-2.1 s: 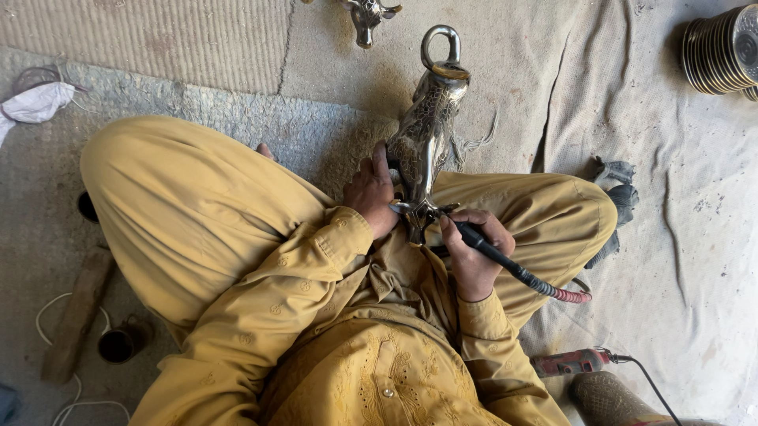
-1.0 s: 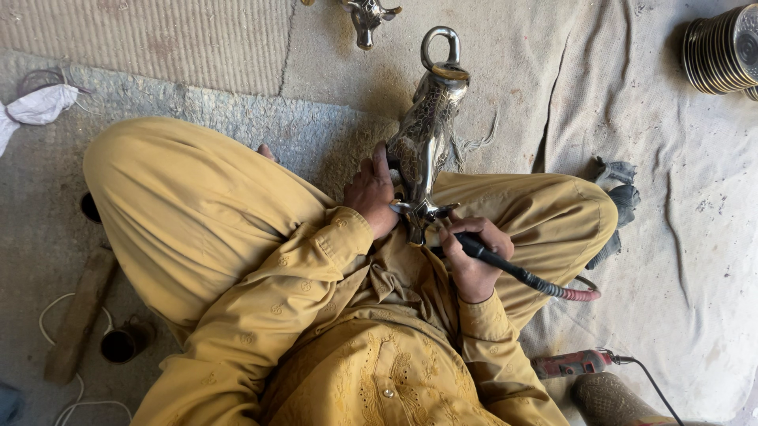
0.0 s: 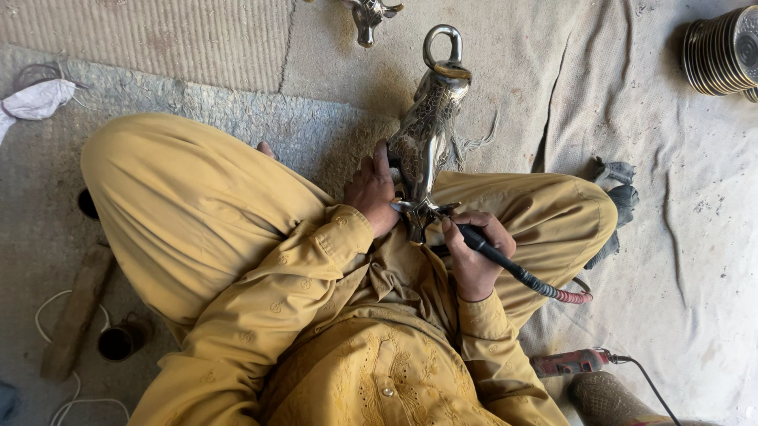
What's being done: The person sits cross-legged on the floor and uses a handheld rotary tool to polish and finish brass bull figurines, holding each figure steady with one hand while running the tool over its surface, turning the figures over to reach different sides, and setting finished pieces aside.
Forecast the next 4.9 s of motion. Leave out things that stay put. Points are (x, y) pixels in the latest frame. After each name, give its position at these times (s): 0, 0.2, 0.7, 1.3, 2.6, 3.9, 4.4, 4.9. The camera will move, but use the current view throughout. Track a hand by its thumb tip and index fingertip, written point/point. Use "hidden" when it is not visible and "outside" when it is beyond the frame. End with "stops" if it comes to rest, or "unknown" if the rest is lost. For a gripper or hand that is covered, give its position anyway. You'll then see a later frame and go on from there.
engraved metal bull figurine: (426, 134) (423, 124) (423, 133) (426, 124) (421, 122) (426, 126) (404, 149) (422, 141)
black rotary tool handpiece with flexible shaft: (483, 246) (477, 233) (481, 246) (476, 236) (480, 232) (484, 237) (522, 258) (540, 252)
left hand: (394, 200)/(375, 139) (389, 191)/(372, 127) (386, 201)/(372, 134) (390, 192)/(375, 126) (384, 195)/(372, 127) (388, 197)/(377, 130) (372, 196)/(367, 153) (435, 176)/(395, 123)
right hand: (448, 221)/(457, 221) (440, 208)/(450, 207) (445, 219)/(453, 218) (436, 212)/(444, 209) (443, 211)/(450, 209) (447, 215)/(452, 218) (491, 227)/(495, 231) (513, 214)/(518, 216)

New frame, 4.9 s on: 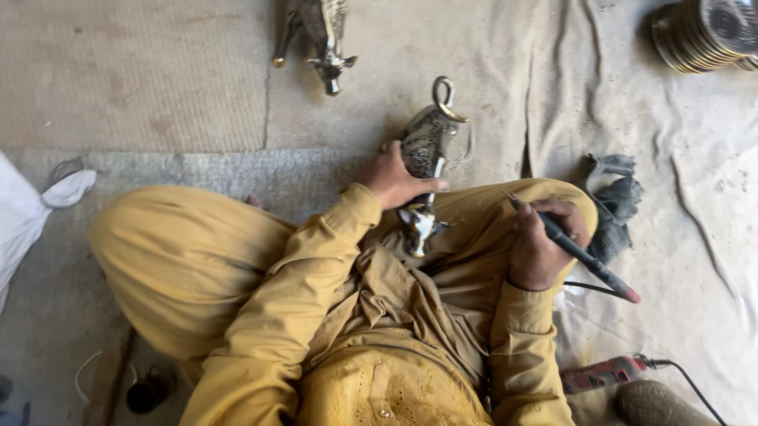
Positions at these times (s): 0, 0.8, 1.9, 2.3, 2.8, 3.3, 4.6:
engraved metal bull figurine: (426, 151) (409, 151) outside outside outside outside outside
black rotary tool handpiece with flexible shaft: (566, 243) (582, 232) (599, 207) (601, 212) (605, 207) (602, 208) (637, 188)
left hand: (444, 183)/(398, 140) (404, 169)/(407, 155) (301, 102)/(193, 8) (112, 27)/outside (24, 42)/outside (45, 90)/outside outside
right hand: (530, 208)/(534, 209) (546, 193)/(552, 197) (567, 170)/(575, 172) (574, 174)/(577, 182) (578, 182)/(582, 192) (570, 174)/(572, 186) (604, 157)/(608, 162)

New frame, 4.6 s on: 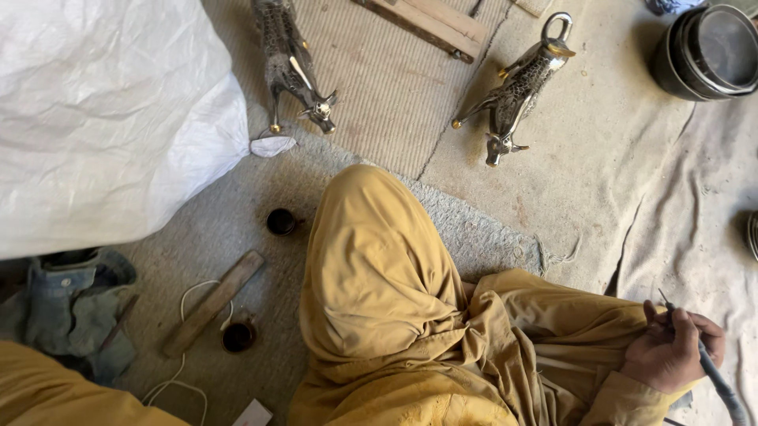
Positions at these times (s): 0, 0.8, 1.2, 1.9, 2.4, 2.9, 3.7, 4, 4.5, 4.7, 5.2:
smooth shiny bull figurine: hidden hidden hidden (283, 97) (531, 176) (492, 178) (504, 193) (507, 196) (529, 241) (498, 301) (495, 307)
black rotary tool handpiece with flexible shaft: (703, 359) (696, 361) (675, 351) (644, 354) (642, 358) (637, 370) (627, 373) (625, 366) (655, 383) (662, 400) (622, 369)
left hand: (70, 195)/(59, 204) (57, 193)/(24, 195) (10, 238)/outside (314, 258)/(290, 208) (494, 218)/(482, 209) (459, 217)/(468, 179) (549, 169)/(495, 139) (552, 181)/(520, 153) (570, 223)/(564, 180) (535, 272)/(524, 244) (518, 260)/(521, 251)
right hand: (678, 319)/(682, 325) (671, 319)/(673, 326) (650, 312)/(652, 324) (621, 318)/(626, 321) (618, 324)/(628, 327) (612, 339)/(622, 341) (597, 343)/(605, 345) (592, 335)/(601, 335) (626, 353)/(637, 353) (633, 359)/(649, 366) (605, 322)/(619, 334)

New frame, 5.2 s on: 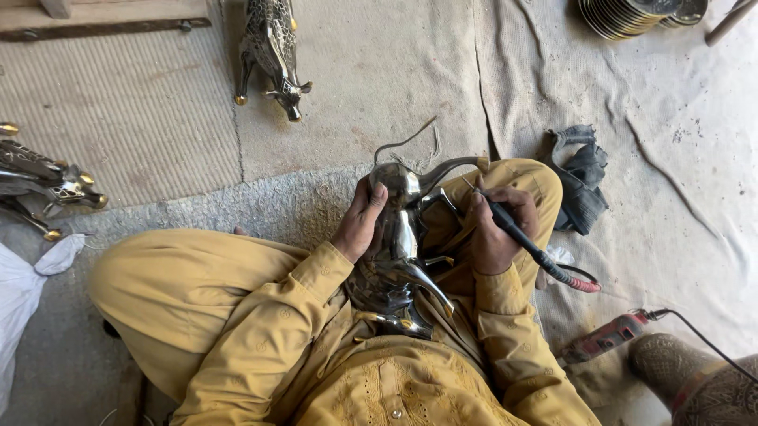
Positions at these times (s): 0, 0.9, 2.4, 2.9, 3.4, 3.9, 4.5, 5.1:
black rotary tool handpiece with flexible shaft: (512, 228) (499, 222) (484, 228) (474, 232) (479, 232) (489, 218) (478, 226) (469, 231)
right hand: (480, 196)/(495, 199) (472, 186)/(484, 190) (449, 198)/(459, 202) (440, 206)/(450, 208) (444, 202)/(454, 204) (460, 186)/(475, 191) (443, 198)/(455, 199) (433, 208)/(443, 209)

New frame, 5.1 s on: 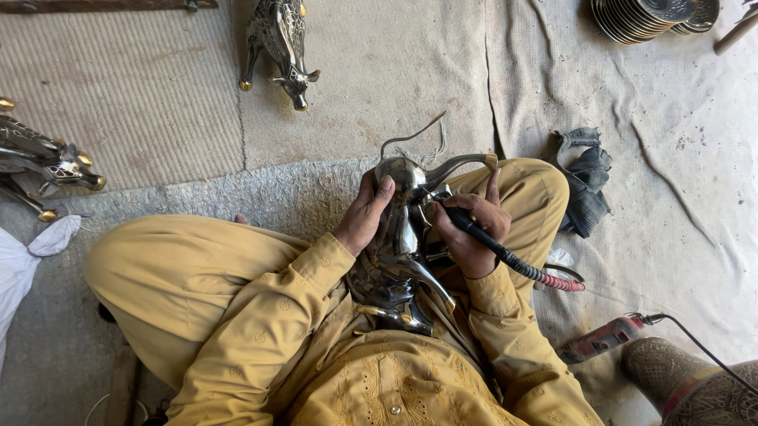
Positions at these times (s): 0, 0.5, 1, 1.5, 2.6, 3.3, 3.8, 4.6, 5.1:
black rotary tool handpiece with flexible shaft: (473, 228) (471, 230) (477, 229) (481, 228) (480, 244) (478, 241) (472, 253) (466, 261) (466, 265)
right hand: (437, 204)/(447, 205) (432, 207)/(444, 207) (440, 211)/(451, 210) (445, 208)/(456, 210) (441, 230)/(452, 230) (438, 231)/(448, 232) (430, 245)/(441, 246) (424, 259)/(437, 259) (426, 267)/(439, 267)

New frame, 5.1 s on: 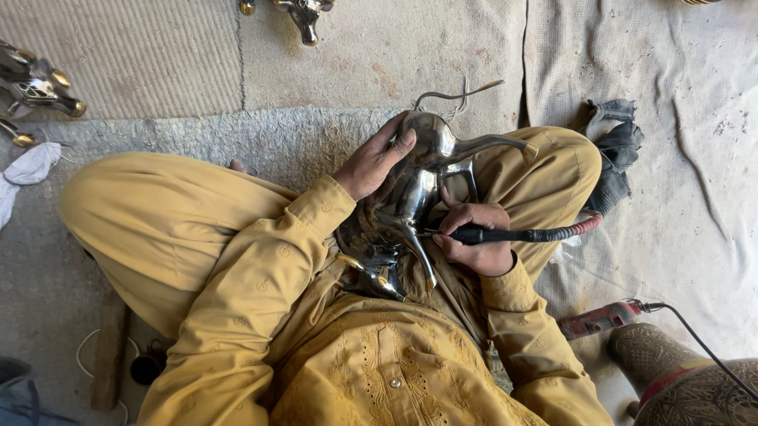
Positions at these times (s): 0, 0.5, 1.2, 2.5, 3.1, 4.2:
black rotary tool handpiece with flexible shaft: (481, 235) (482, 240) (494, 212) (489, 207) (488, 210) (479, 233)
right hand: (438, 234)/(451, 236) (440, 245)/(455, 245) (460, 188)/(472, 192) (447, 188)/(459, 189) (445, 193)/(457, 195) (436, 217)/(447, 218)

